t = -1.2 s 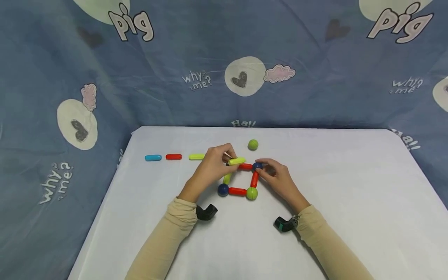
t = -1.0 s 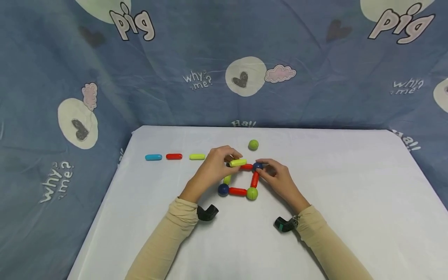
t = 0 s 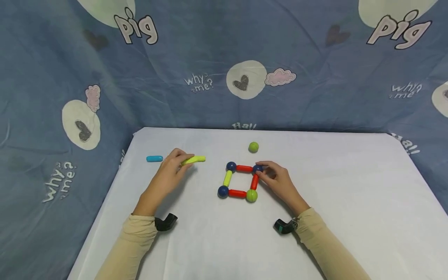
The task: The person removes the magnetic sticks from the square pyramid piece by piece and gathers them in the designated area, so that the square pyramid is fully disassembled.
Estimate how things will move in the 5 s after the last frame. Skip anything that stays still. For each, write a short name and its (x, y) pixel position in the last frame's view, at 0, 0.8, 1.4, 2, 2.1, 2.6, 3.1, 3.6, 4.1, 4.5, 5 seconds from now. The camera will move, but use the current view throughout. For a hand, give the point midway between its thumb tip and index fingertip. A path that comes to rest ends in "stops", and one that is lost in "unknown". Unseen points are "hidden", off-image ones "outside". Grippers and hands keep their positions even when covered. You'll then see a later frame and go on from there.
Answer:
yellow magnetic stick: (189, 161) (154, 172) (154, 170) (158, 169) (154, 171) stops
red magnetic stick: (254, 182) (254, 182) (254, 182) (253, 183) (252, 184) (245, 192) (243, 197) (243, 199) (246, 204) (243, 209) (244, 209)
red magnetic stick: (244, 169) (244, 169) (244, 169) (244, 170) (244, 170) (243, 175) (242, 179) (243, 180) (248, 184) (252, 190) (253, 193)
red magnetic stick: (237, 194) (237, 194) (237, 194) (236, 195) (234, 195) (224, 194) (224, 200) (224, 201) (215, 182) (221, 175) (220, 177)
yellow magnetic stick: (227, 178) (227, 178) (227, 178) (227, 178) (226, 178) (223, 177) (222, 178) (224, 178) (227, 175) (236, 174) (238, 174)
dark blue magnetic ball: (258, 169) (257, 170) (257, 170) (257, 170) (257, 171) (255, 180) (254, 187) (254, 190) (259, 195) (259, 208) (259, 207)
dark blue magnetic ball: (231, 166) (231, 166) (231, 166) (231, 167) (231, 167) (231, 167) (233, 170) (235, 171) (241, 175) (248, 180) (249, 181)
dark blue magnetic ball: (223, 191) (223, 191) (223, 191) (221, 192) (220, 191) (213, 187) (210, 183) (211, 183) (214, 174) (225, 167) (227, 167)
green magnetic ball: (251, 196) (251, 196) (251, 196) (250, 197) (248, 198) (236, 203) (232, 206) (231, 206) (217, 202) (215, 193) (214, 192)
left hand: (187, 159) (150, 173) (148, 171) (151, 167) (153, 165) (192, 174) (227, 205) (226, 207) (214, 203) (214, 195) (222, 200)
right hand: (250, 168) (250, 169) (250, 168) (249, 170) (249, 171) (245, 180) (241, 190) (239, 196) (243, 201) (246, 203) (249, 188)

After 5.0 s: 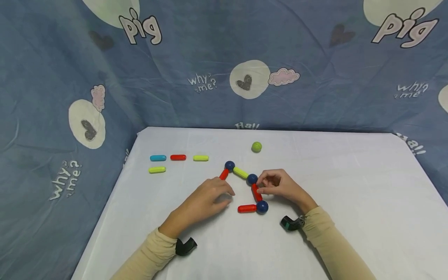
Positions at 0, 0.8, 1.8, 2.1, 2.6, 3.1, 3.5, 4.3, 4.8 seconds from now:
red magnetic stick: (247, 208) (247, 208) (246, 208) (247, 209) (246, 209) (243, 211) (244, 211) (190, 169) (179, 169)
left hand: (225, 199) (244, 210) (244, 210) (244, 210) (243, 210) (239, 212) (240, 212) (187, 171) (174, 170)
right hand: (252, 188) (256, 205) stops

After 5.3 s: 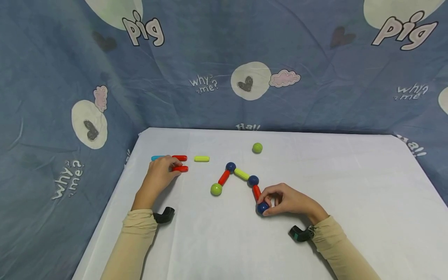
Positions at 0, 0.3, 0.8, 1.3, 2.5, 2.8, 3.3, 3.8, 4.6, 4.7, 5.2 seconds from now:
red magnetic stick: (256, 193) (256, 193) (256, 193) (251, 197) (252, 203) (251, 208) (249, 206) (253, 204) stops
red magnetic stick: (224, 177) (224, 177) (224, 177) (223, 175) (242, 171) (254, 176) (256, 176) (259, 175) stops
yellow magnetic stick: (242, 174) (242, 174) (242, 174) (240, 175) (257, 177) (266, 183) (267, 186) stops
dark blue magnetic ball: (262, 208) (262, 208) (261, 209) (254, 212) (242, 213) (236, 211) (234, 204) (223, 200) (229, 165) (233, 160) (244, 152)
dark blue magnetic ball: (253, 181) (253, 181) (253, 181) (251, 184) (263, 194) (266, 201) (263, 202) (269, 200) stops
dark blue magnetic ball: (230, 167) (230, 167) (230, 167) (231, 166) (255, 168) (268, 176) (269, 179) (272, 177) stops
green magnetic ball: (216, 189) (216, 189) (216, 189) hidden (229, 173) (240, 174) (242, 173) (246, 171) stops
left hand: (174, 170) (176, 169) (202, 174) (231, 199) (234, 214) (232, 212) (233, 207) (223, 203) (227, 165) (231, 161) (241, 153)
right hand: (255, 208) (255, 208) (255, 208) (251, 211) (250, 199) (249, 206) (247, 206) (252, 205) stops

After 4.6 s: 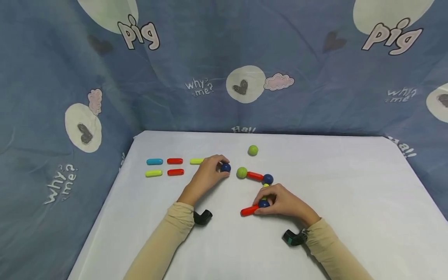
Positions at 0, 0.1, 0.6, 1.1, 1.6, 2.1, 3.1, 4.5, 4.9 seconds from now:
red magnetic stick: (249, 210) (249, 210) (249, 210) (250, 210) (250, 210) (249, 210) (244, 205) (198, 173) (198, 173)
dark blue magnetic ball: (225, 167) (229, 163) (239, 155) stops
left hand: (223, 168) (227, 164) (237, 155) (237, 155) (232, 156) (240, 200) (240, 206) (194, 174) (194, 173)

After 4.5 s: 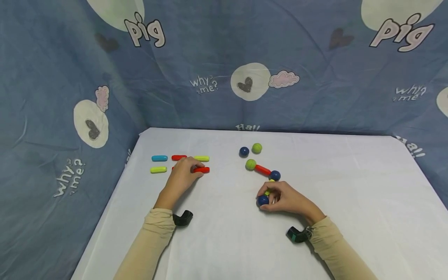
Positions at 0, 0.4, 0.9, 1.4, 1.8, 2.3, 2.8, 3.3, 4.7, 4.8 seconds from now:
red magnetic stick: (262, 170) (262, 170) (262, 170) (262, 170) (262, 170) (262, 170) (262, 170) (262, 171) (244, 191) (241, 194)
yellow magnetic stick: (270, 188) (270, 188) (270, 188) (270, 188) (270, 188) (270, 188) (270, 188) (269, 188) (229, 195) hidden
dark blue magnetic ball: (262, 201) (261, 201) (263, 198) (281, 158) (273, 153) stops
dark blue magnetic ball: (275, 176) (275, 176) (275, 176) (275, 176) (275, 176) (275, 176) (275, 176) hidden (233, 200) (228, 209)
green magnetic ball: (251, 165) (251, 165) (251, 165) (251, 165) (251, 165) (251, 165) (251, 165) (250, 165) (251, 182) (250, 186)
left hand: (198, 171) (198, 170) (213, 180) (222, 193) (221, 192) (221, 192) (221, 192) (221, 192) (233, 199) (234, 198)
right hand: (253, 202) (252, 202) (255, 199) (273, 159) (266, 153) (266, 153) (265, 153) (260, 171) (244, 181) (243, 184)

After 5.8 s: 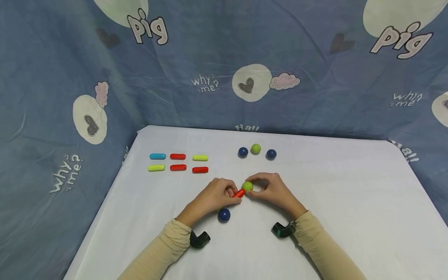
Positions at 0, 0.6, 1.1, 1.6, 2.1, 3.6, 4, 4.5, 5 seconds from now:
red magnetic stick: (239, 194) (238, 196) (239, 197) (239, 197) (240, 196) (157, 180) stops
green magnetic ball: (247, 187) (255, 174) (254, 161) stops
left hand: (232, 198) (232, 199) (232, 200) (233, 200) (234, 198) (153, 181) (153, 181) (164, 180) (202, 214)
right hand: (240, 186) (248, 173) (247, 161) stops

